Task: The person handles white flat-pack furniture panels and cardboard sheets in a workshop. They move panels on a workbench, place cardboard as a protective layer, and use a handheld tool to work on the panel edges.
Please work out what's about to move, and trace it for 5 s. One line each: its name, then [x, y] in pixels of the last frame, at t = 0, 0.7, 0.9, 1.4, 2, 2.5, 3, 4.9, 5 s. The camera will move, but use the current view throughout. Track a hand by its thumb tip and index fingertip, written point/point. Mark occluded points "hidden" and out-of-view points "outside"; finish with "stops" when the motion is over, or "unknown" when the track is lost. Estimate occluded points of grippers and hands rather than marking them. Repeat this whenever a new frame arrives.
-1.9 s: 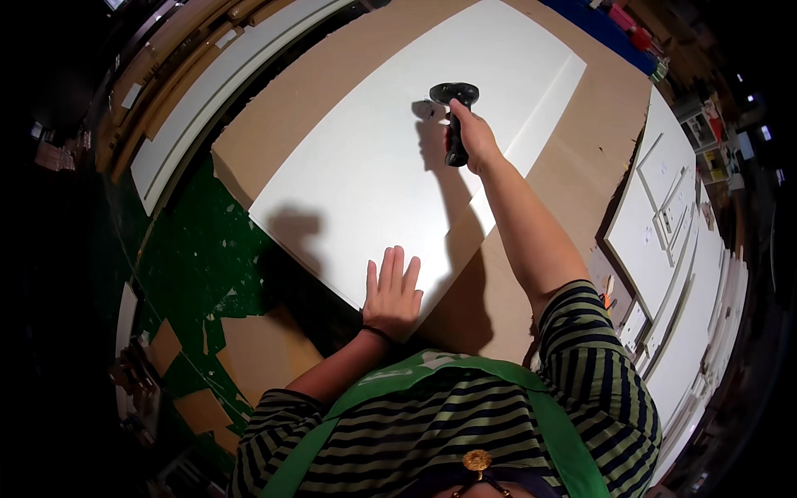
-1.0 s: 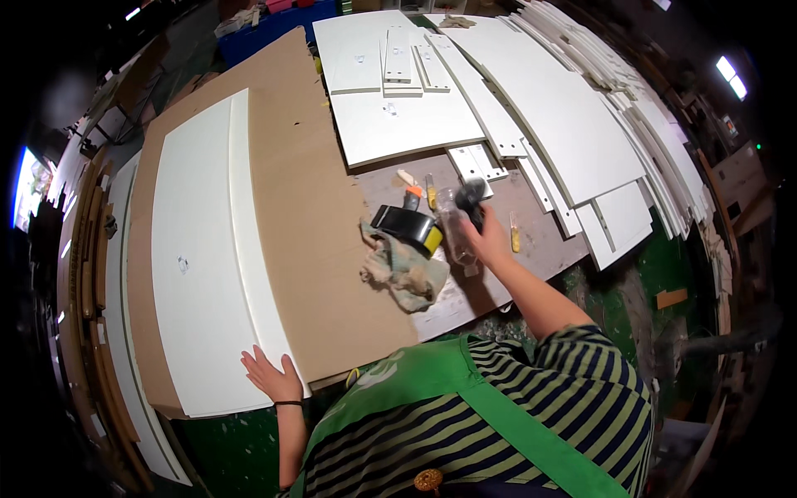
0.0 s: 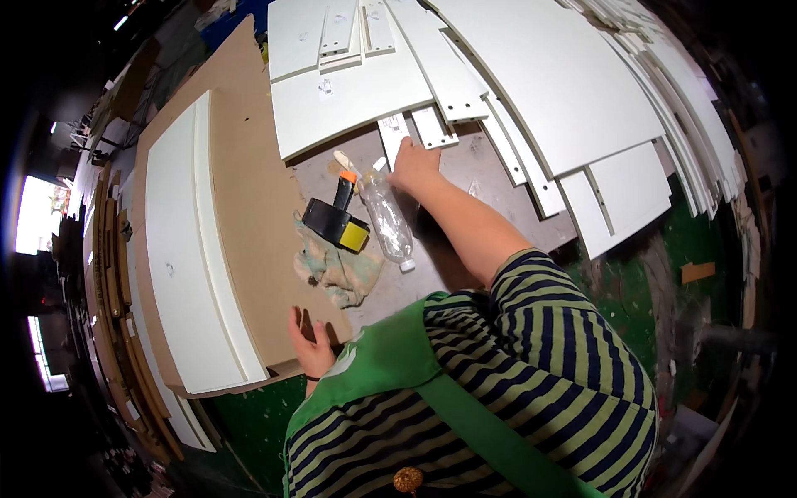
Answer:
black handheld barcode scanner: [443, 218] [443, 225] [443, 225] [443, 225] [447, 215] [460, 198] [272, 237] [387, 138] [402, 149]
long narrow white strip with holes: [519, 141] [514, 171] [528, 210] [364, 197] [225, 275] [217, 264] [214, 275] [219, 269] [219, 269]
left hand: [317, 323]/[292, 309] [358, 300]/[362, 288] [413, 301]/[417, 290] [412, 266]/[402, 243] [237, 312]/[231, 309] [255, 325]/[230, 314] [281, 362]/[248, 362] [272, 375]/[252, 381] [264, 373]/[243, 379]
right hand: [400, 174]/[413, 149] [528, 262]/[553, 242] [519, 337]/[536, 322] [448, 337]/[469, 294] [465, 243]/[471, 205] [454, 227]/[464, 206] [266, 235]/[272, 237] [386, 160]/[400, 140] [399, 171]/[421, 150]

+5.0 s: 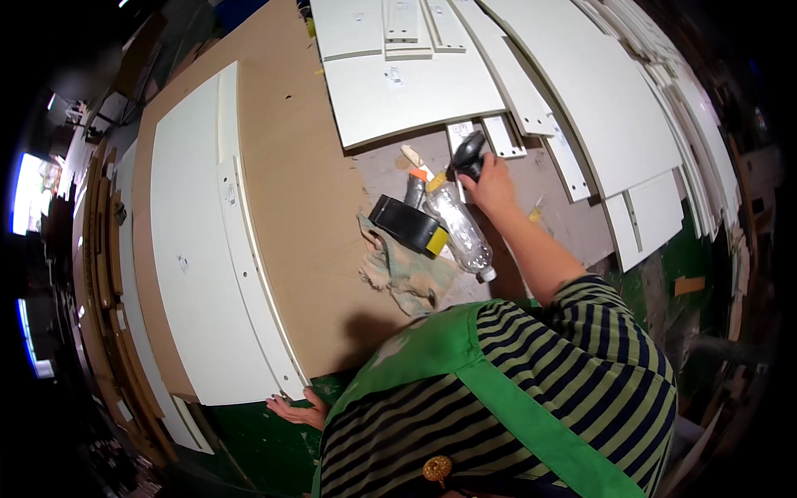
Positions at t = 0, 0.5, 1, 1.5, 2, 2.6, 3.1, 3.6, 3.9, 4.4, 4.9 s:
black handheld barcode scanner: [470, 157] [498, 210] [461, 224] [245, 131] [247, 102] [233, 99] [390, 156] [553, 223] [539, 180] [506, 126] [537, 203]
short narrow white strip with holes: [460, 139] [471, 160] [394, 188] [233, 115] [224, 111] stops
large wide white panel with label: [408, 72] [408, 72] [408, 72] [408, 72] [408, 72] [408, 72] [408, 72] [396, 63] [397, 70] [394, 89] [406, 136]
left hand: [300, 388]/[274, 395] [301, 378]/[275, 375] [273, 325]/[244, 313] [290, 323]/[267, 299] [292, 328]/[270, 304] [292, 330]/[270, 306] [285, 311]/[265, 292] [351, 131]/[357, 144] [360, 119]/[357, 145] [337, 152]/[338, 173] [316, 223]/[325, 236]
right hand: [463, 178]/[487, 160] [499, 233]/[515, 211] [450, 248]/[444, 216] [238, 145]/[252, 130] [239, 99]/[246, 105] [224, 90]/[229, 108] [386, 150]/[382, 155] [559, 209]/[543, 213] [540, 172]/[528, 175] [503, 120]/[497, 126] [533, 198]/[522, 203]

